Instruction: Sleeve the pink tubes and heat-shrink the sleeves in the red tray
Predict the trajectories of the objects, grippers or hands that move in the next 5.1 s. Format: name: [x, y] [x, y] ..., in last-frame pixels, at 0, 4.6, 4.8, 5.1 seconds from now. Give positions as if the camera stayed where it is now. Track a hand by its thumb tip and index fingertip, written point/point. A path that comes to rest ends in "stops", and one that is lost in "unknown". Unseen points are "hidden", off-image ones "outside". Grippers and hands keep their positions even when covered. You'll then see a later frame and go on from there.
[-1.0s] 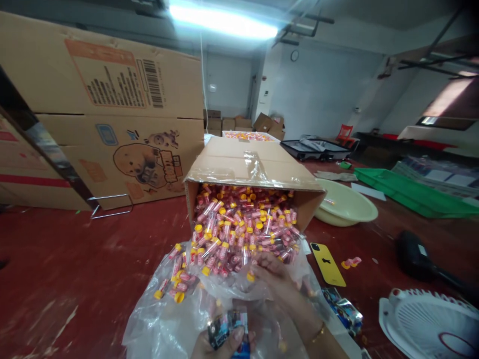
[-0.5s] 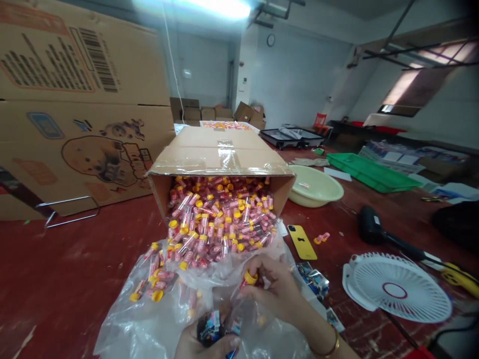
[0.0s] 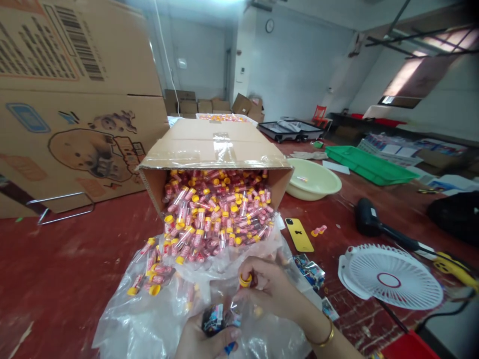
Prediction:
bunch of blue printed sleeves: [219, 326] hidden hidden [196, 320]
right hand: [236, 299]/[248, 288] [231, 248]/[227, 243] [228, 248]/[231, 245] [229, 248]/[231, 249]

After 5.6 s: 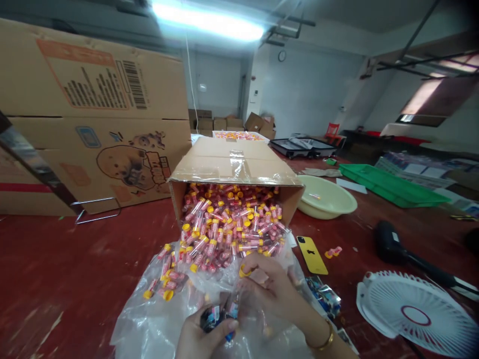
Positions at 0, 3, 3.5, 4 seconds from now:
bunch of blue printed sleeves: [219, 319] hidden hidden [242, 307]
right hand: [244, 281]/[246, 278] [318, 298]/[310, 294] [257, 255]/[253, 247] [282, 281]/[284, 251]

